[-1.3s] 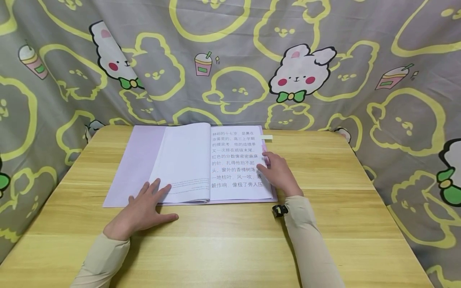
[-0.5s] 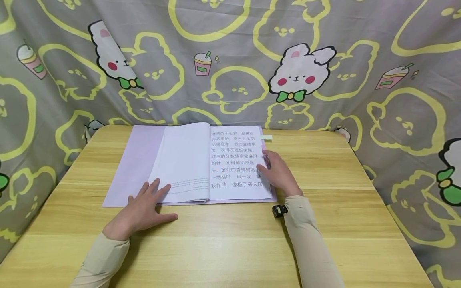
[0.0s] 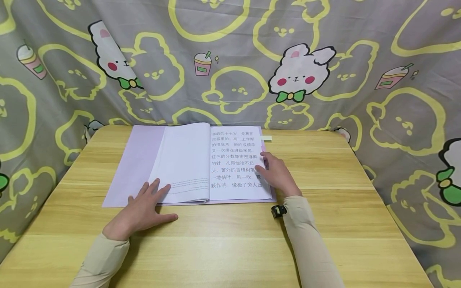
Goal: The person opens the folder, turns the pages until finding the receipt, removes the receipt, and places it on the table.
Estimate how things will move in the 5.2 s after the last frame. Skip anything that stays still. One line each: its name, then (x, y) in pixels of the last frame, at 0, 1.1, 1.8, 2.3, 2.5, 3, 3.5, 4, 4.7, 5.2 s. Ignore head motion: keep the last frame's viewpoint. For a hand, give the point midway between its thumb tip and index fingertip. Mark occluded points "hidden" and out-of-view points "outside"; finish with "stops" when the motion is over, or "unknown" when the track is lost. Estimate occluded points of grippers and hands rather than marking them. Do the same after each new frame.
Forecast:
white page with large Chinese text: (237, 162) (236, 161) (234, 160) (231, 160) (230, 159) (227, 159) (224, 159) (219, 160) (212, 160) (203, 161)
right hand: (259, 159) (250, 156) (240, 159) (235, 161) (233, 162) (230, 163) (228, 165) (224, 168) (218, 173) (213, 178)

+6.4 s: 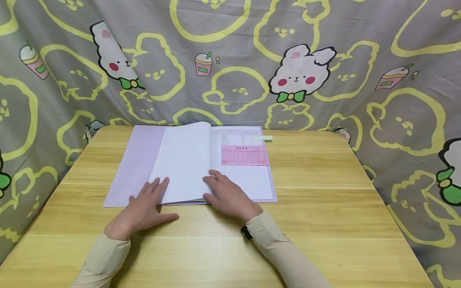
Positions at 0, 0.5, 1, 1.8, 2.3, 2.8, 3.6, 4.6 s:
pink paper receipt: (244, 155) (244, 155) (244, 155) (244, 155) (244, 153) (246, 154) (255, 154) (278, 154)
right hand: (203, 187) (202, 189) (217, 180) (266, 149) (266, 153) (265, 156) (276, 153) (301, 154)

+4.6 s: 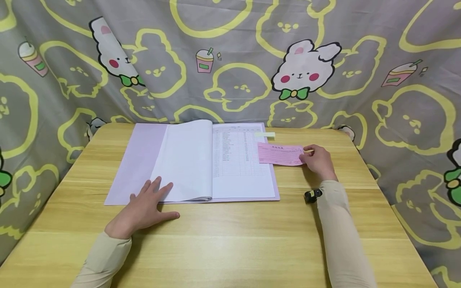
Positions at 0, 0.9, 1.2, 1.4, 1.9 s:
pink paper receipt: (281, 154) (291, 157) (292, 156) (294, 157) hidden
right hand: (304, 153) (315, 154) (313, 158) (316, 158) unknown

